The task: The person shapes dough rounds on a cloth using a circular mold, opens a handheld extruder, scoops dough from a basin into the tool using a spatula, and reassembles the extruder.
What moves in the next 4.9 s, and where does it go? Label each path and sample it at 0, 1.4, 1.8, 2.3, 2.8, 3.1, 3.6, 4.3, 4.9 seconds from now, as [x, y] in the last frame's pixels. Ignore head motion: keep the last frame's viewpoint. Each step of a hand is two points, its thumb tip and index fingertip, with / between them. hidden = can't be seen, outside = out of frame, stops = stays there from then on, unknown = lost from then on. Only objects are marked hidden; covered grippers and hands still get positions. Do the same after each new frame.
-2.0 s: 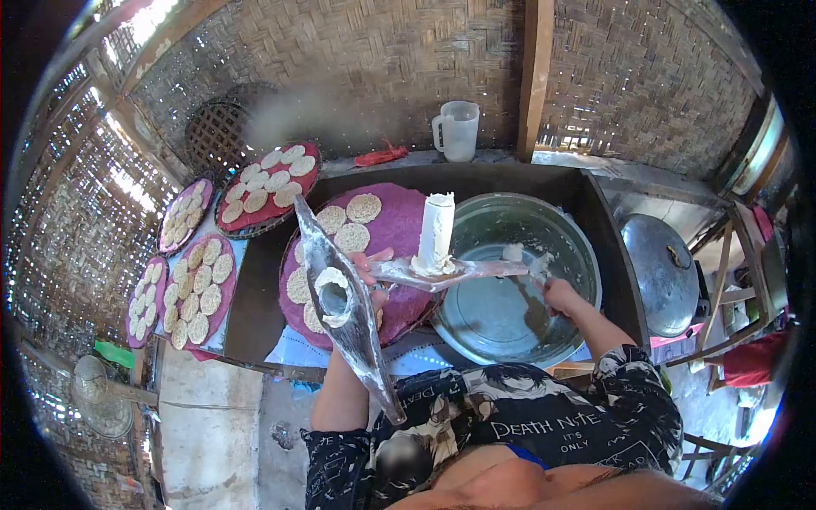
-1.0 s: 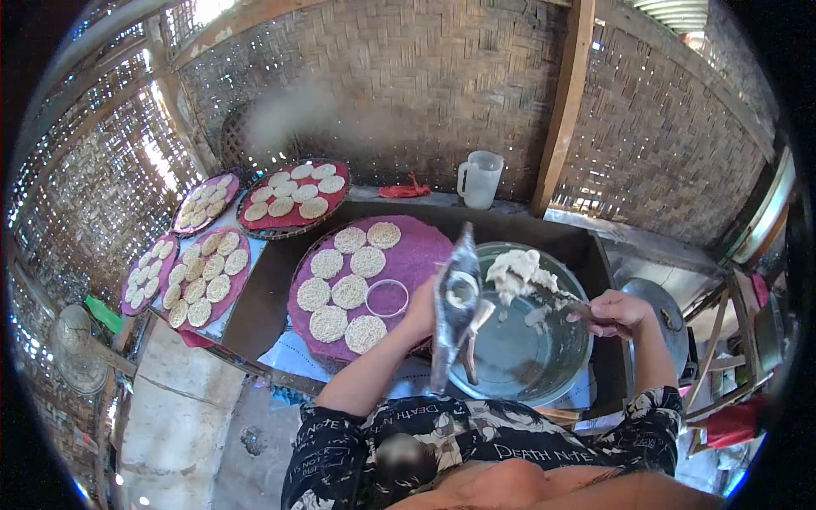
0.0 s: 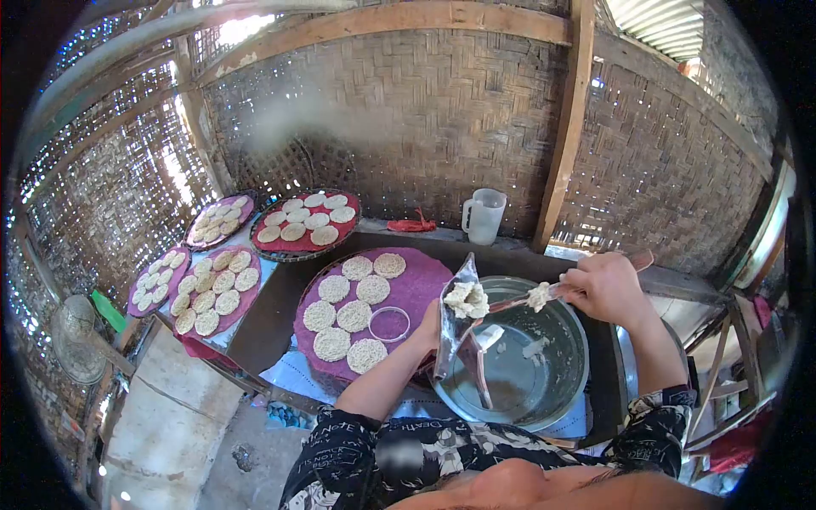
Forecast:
wooden extruder body with metal cylinder: [458, 306] [473, 315] [469, 311] [460, 303] [482, 318] [477, 300] [479, 296] [473, 292] [375, 279]
wooden extruder plunger with white piston: [474, 349] [485, 353] [483, 346] [477, 344] [486, 355] [491, 333] [497, 332] [485, 338] [440, 320]
long wooden spatula: [556, 292] [544, 290] [549, 274] [563, 267] [552, 290] [519, 269] [526, 307] [539, 308] [536, 383]
left hand: [461, 297]/[471, 289] [477, 308]/[487, 302] [470, 305]/[473, 294] [471, 304]/[475, 293] [479, 314]/[482, 304] [470, 292]/[476, 287] [472, 284]/[482, 284] [466, 282]/[479, 285] [407, 290]/[402, 271]
right hand: [569, 297]/[575, 283] [517, 312]/[526, 303] [554, 278]/[567, 272] [560, 280]/[572, 275] [531, 309]/[534, 304] [529, 291]/[529, 285] [530, 313]/[539, 310] [540, 321]/[543, 320] [535, 386]/[540, 382]

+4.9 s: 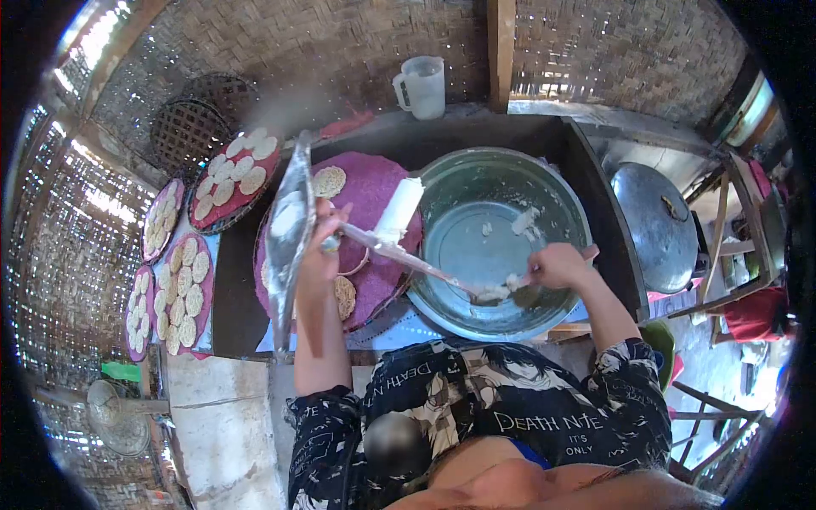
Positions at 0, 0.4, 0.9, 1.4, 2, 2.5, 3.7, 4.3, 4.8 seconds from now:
wooden extruder body with metal cylinder: [289, 227] [283, 236] [282, 234] [325, 269] [323, 260] [294, 255] [316, 250] [323, 238] [322, 242]
wooden extruder plunger with white piston: [386, 244] [380, 257] [381, 250] [422, 225] [306, 251] [333, 218] [316, 218] [324, 214] [324, 221]
long wooden spatula: [533, 275] [528, 279] [517, 238] hidden hidden hidden [505, 265] stops
left hand: [332, 223]/[318, 201] [324, 237]/[311, 219] [327, 238]/[314, 219] [350, 270]/[320, 213] [340, 275]/[329, 258] [320, 279]/[303, 237] [229, 210]/[248, 191] [246, 205]/[265, 194] [240, 211]/[261, 201]
right hand: [532, 280]/[538, 273] [530, 287]/[534, 276] [506, 235]/[514, 225] [461, 195]/[401, 204] [346, 304]/[306, 250] [370, 260]/[363, 260] [339, 218]/[364, 250] [341, 218]/[371, 233] [343, 233]/[368, 238]

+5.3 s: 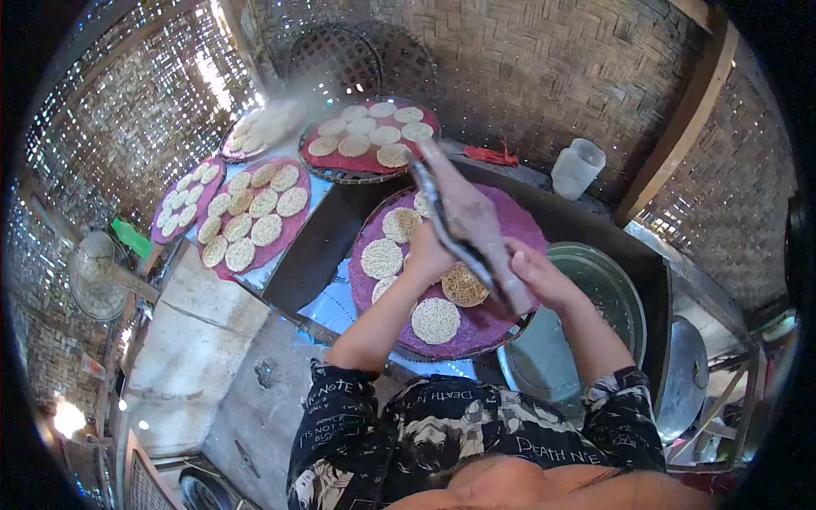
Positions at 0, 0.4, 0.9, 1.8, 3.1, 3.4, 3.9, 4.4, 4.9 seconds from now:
wooden extruder body with metal cylinder: [459, 245] [372, 294] [351, 301] [350, 309] [468, 325] [471, 325] [444, 328] [470, 320] [468, 306]
wooden extruder plunger with white piston: [474, 223] [341, 269] [317, 280] [318, 286] [495, 304] [487, 308] [460, 313] [490, 308] [491, 295]
white ring mold: [465, 283] [466, 283] [489, 284] [456, 333] stops
left hand: [470, 244]/[457, 217] [367, 265]/[365, 264] [327, 267]/[344, 260] [337, 280]/[346, 276] [399, 265]/[432, 236] [371, 238]/[404, 235] [345, 236]/[381, 235] [380, 229]/[413, 238] [456, 290]/[469, 289]
right hand: [509, 251]/[493, 242] [488, 270]/[496, 270] [513, 278]/[523, 280] [548, 275]/[555, 275] [533, 327]/[512, 366] [526, 318]/[525, 350] [497, 329]/[502, 351] [523, 330]/[530, 343] [530, 332]/[530, 342]

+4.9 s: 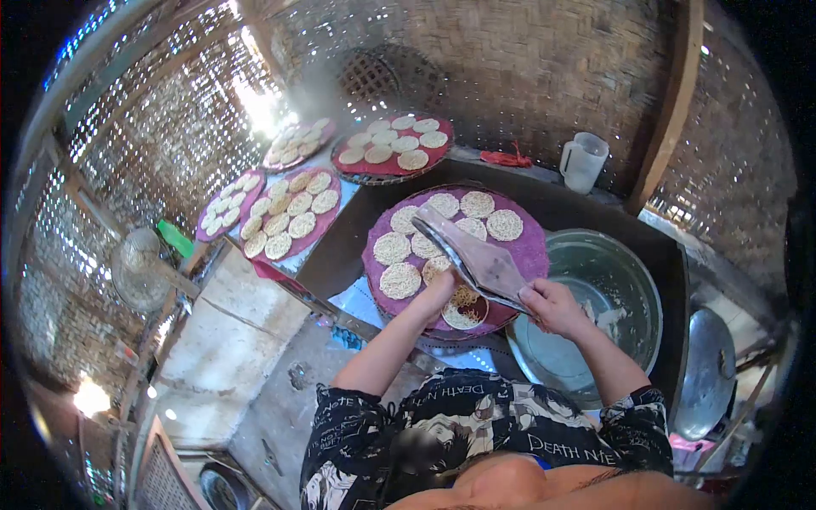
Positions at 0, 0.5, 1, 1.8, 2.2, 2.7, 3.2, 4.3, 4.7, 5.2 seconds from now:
wooden extruder body with metal cylinder: [468, 274] [481, 242] [560, 321] [467, 245] [454, 247] [465, 249] [459, 254] [538, 261] [570, 283] [554, 265]
wooden extruder plunger with white piston: [488, 264] [501, 232] [619, 258] [566, 263] [552, 263] [558, 271] [554, 274] [553, 295] [547, 335] [558, 313]
long wooden spatula: hidden hidden hidden [607, 341] [615, 340] [636, 339] [618, 345] [653, 313] [668, 291] [661, 267]
left hand: [459, 263]/[474, 265] [491, 268]/[483, 234] [560, 305]/[567, 282] [512, 257]/[503, 227] [498, 258]/[488, 232] [515, 267]/[498, 246] [511, 267]/[496, 248] [544, 269]/[538, 246] [574, 293]/[573, 268] [565, 272]/[566, 252]
right hand: [521, 292]/[526, 305] [540, 270]/[535, 286] [594, 322]/[606, 300] [602, 345]/[607, 344] [610, 348]/[612, 345] [633, 346]/[634, 348] [616, 353]/[618, 352] [668, 338]/[646, 330] [679, 308]/[672, 286] [670, 283]/[671, 268]

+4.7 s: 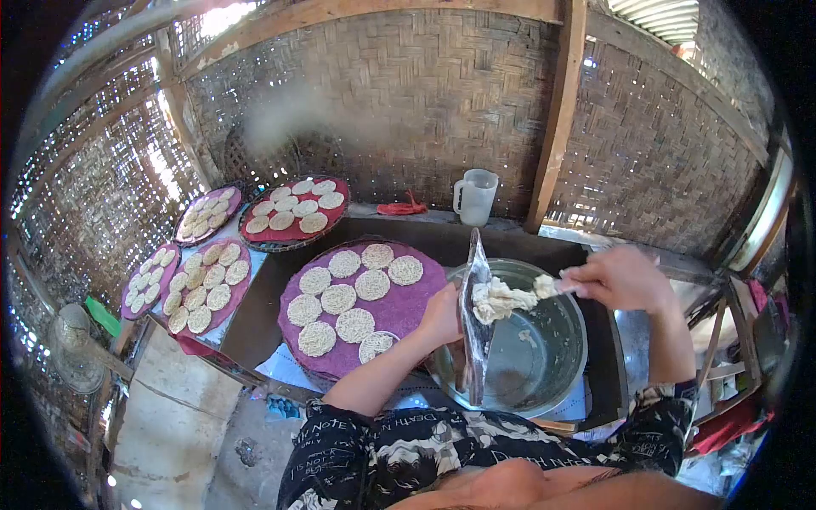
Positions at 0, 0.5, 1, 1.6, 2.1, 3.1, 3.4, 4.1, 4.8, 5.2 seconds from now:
wooden extruder body with metal cylinder: [476, 306] [458, 294] [479, 299] [454, 284] [482, 299] [448, 276] [463, 277] [474, 281] [479, 284] [470, 278]
wooden extruder plunger with white piston: [467, 357] [473, 336] [473, 351] [476, 329] [483, 346] [481, 319] [493, 321] [488, 331] stops
long wooden spatula: [567, 284] [549, 266] [556, 266] [554, 273] [549, 262] [537, 294] [527, 292] [525, 303] [544, 308] [550, 303]
left hand: [481, 313]/[476, 292] [470, 298]/[468, 280] [486, 306]/[475, 287] [461, 282]/[465, 269] [485, 306]/[476, 287] [443, 265]/[456, 258] [453, 265]/[469, 257] [472, 279]/[473, 270] [488, 288]/[490, 277] [482, 289]/[482, 275]
right hand: [584, 295]/[572, 279] [565, 276]/[561, 263] [536, 293]/[531, 282] [571, 283]/[572, 267] [529, 279]/[542, 274] [544, 299]/[548, 293] [530, 297]/[535, 287] [533, 310]/[538, 304] [548, 315]/[550, 309] [558, 315]/[559, 308]

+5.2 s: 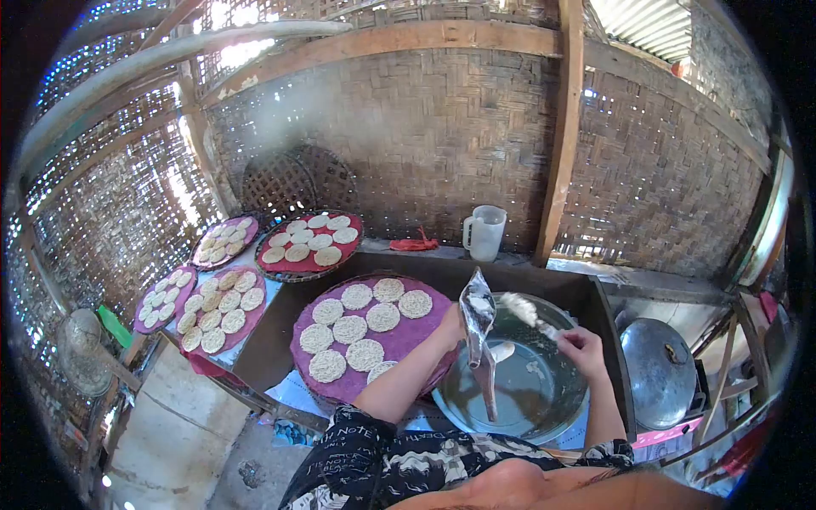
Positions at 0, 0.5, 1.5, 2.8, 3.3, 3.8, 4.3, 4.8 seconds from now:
wooden extruder body with metal cylinder: [476, 310] [412, 308] [384, 354] [376, 350] [379, 363] [383, 355] [311, 376] [281, 398]
wooden extruder plunger with white piston: [490, 361] [480, 360] [394, 340] [386, 331] [388, 347] [393, 338] [281, 361] [253, 394]
long wooden spatula: [551, 331] [541, 351] [521, 388] stops
white ring mold: [386, 377] [386, 377] [386, 377] [386, 377] [386, 377] [386, 377] [389, 379] [394, 356]
left hand: [486, 321]/[487, 307] [451, 323]/[451, 297] [414, 376]/[404, 352] [302, 302]/[319, 309] [301, 318]/[320, 328] [308, 305]/[330, 302] [294, 360]/[302, 360] [264, 369]/[267, 388]
right hand: [560, 343]/[561, 337] [515, 339]/[462, 359] [408, 395]/[398, 339] [417, 339]/[428, 364] [419, 357]/[434, 380] [427, 347]/[429, 356] [408, 363]/[416, 362] [413, 348]/[419, 347]

